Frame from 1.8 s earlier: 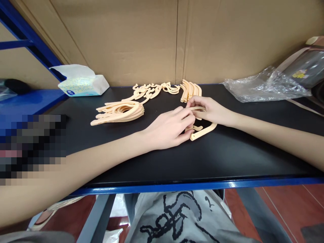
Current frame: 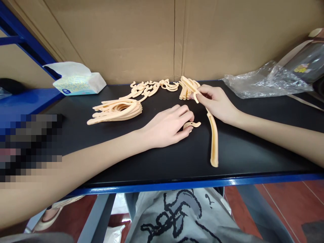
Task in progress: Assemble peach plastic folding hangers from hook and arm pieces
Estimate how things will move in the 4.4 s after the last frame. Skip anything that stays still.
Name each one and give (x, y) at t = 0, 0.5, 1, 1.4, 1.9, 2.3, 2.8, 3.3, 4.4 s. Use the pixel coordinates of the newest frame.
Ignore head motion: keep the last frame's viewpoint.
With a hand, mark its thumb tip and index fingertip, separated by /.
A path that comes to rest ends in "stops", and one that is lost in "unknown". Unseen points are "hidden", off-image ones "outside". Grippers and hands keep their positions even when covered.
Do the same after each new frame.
peach hinged hanger arms: (209, 116) (202, 117) (202, 119) (203, 122) (205, 121) stops
right hand: (191, 96)/(193, 105) (188, 97)/(192, 107) (188, 102)/(195, 110) (186, 106)/(193, 113) (187, 109)/(193, 115) stops

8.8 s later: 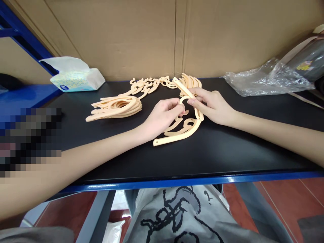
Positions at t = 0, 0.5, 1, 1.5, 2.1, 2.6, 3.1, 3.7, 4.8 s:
peach hinged hanger arms: (199, 119) (202, 122) (205, 120) (205, 121) (206, 122) (207, 121) (209, 119) (211, 119) (227, 117)
left hand: (185, 108)/(183, 116) (184, 97)/(185, 114) (182, 97)/(181, 109) (188, 102)/(184, 111) (190, 104)/(188, 113) (189, 110)/(187, 116) (194, 126)/(189, 121) (188, 126)/(186, 122) (186, 129)/(186, 124)
right hand: (188, 102)/(183, 99) (186, 107)/(181, 106) (189, 102)/(181, 103) (187, 106)/(184, 104) (185, 112)/(191, 109) (186, 106)/(185, 106) (189, 104)/(192, 109) (191, 110)/(196, 107) (206, 117)/(207, 105)

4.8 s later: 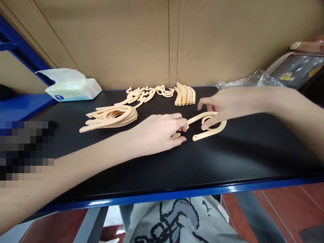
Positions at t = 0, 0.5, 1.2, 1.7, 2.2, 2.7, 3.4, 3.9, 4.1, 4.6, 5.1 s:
peach hinged hanger arms: (221, 126) (210, 131) (218, 121) (206, 128) (203, 128) (203, 125) (201, 134) stops
peach hanger hook piece: (176, 136) (177, 132) (177, 137) (181, 144) (184, 143) (175, 139) hidden hidden hidden hidden hidden
small curved peach clip: hidden (178, 121) (179, 125) (180, 128) (181, 131) (183, 133) (180, 131) (179, 133) (179, 133) (176, 135) (176, 137)
left hand: (182, 138)/(182, 133) (177, 140)/(177, 130) (178, 146)/(179, 135) (170, 137)/(185, 129) (183, 144)/(180, 140) (179, 142)/(179, 139) (179, 134)/(169, 141) (176, 136)/(170, 141) (177, 138)/(168, 141) (179, 140)/(169, 140) (179, 140)/(168, 139)
right hand: (202, 126)/(202, 114) (194, 142)/(191, 129) (212, 143)/(191, 125) (192, 135)/(195, 132) (189, 131)/(194, 131) (190, 128)/(194, 129) (186, 140)/(191, 138) (186, 140)/(190, 138) (186, 141)/(190, 139) (185, 142)/(189, 138) (186, 143)/(187, 140)

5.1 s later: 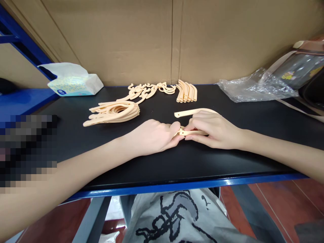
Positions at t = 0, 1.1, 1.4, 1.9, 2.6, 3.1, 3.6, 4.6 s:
peach hinged hanger arms: (202, 132) (204, 139) (208, 143) (217, 138) (217, 134) (212, 133) stops
peach hanger hook piece: hidden (178, 128) (178, 128) (178, 128) (182, 134) (185, 124) stops
small curved peach clip: (178, 132) (176, 143) (176, 147) (179, 152) (189, 121) (190, 125) (190, 125) (194, 128)
left hand: (180, 136)/(169, 135) (181, 145)/(171, 143) (185, 150)/(169, 146) (176, 151)/(172, 155) (172, 139)/(182, 147) (180, 143)/(179, 147) (184, 151)/(178, 147) (178, 143)/(184, 142)
right hand: (187, 138)/(188, 135) (187, 148)/(188, 140) (189, 141)/(187, 135) (190, 119)/(192, 120) (192, 118)/(192, 118) (192, 118)/(191, 117) (192, 119)/(191, 117) (192, 121)/(191, 118)

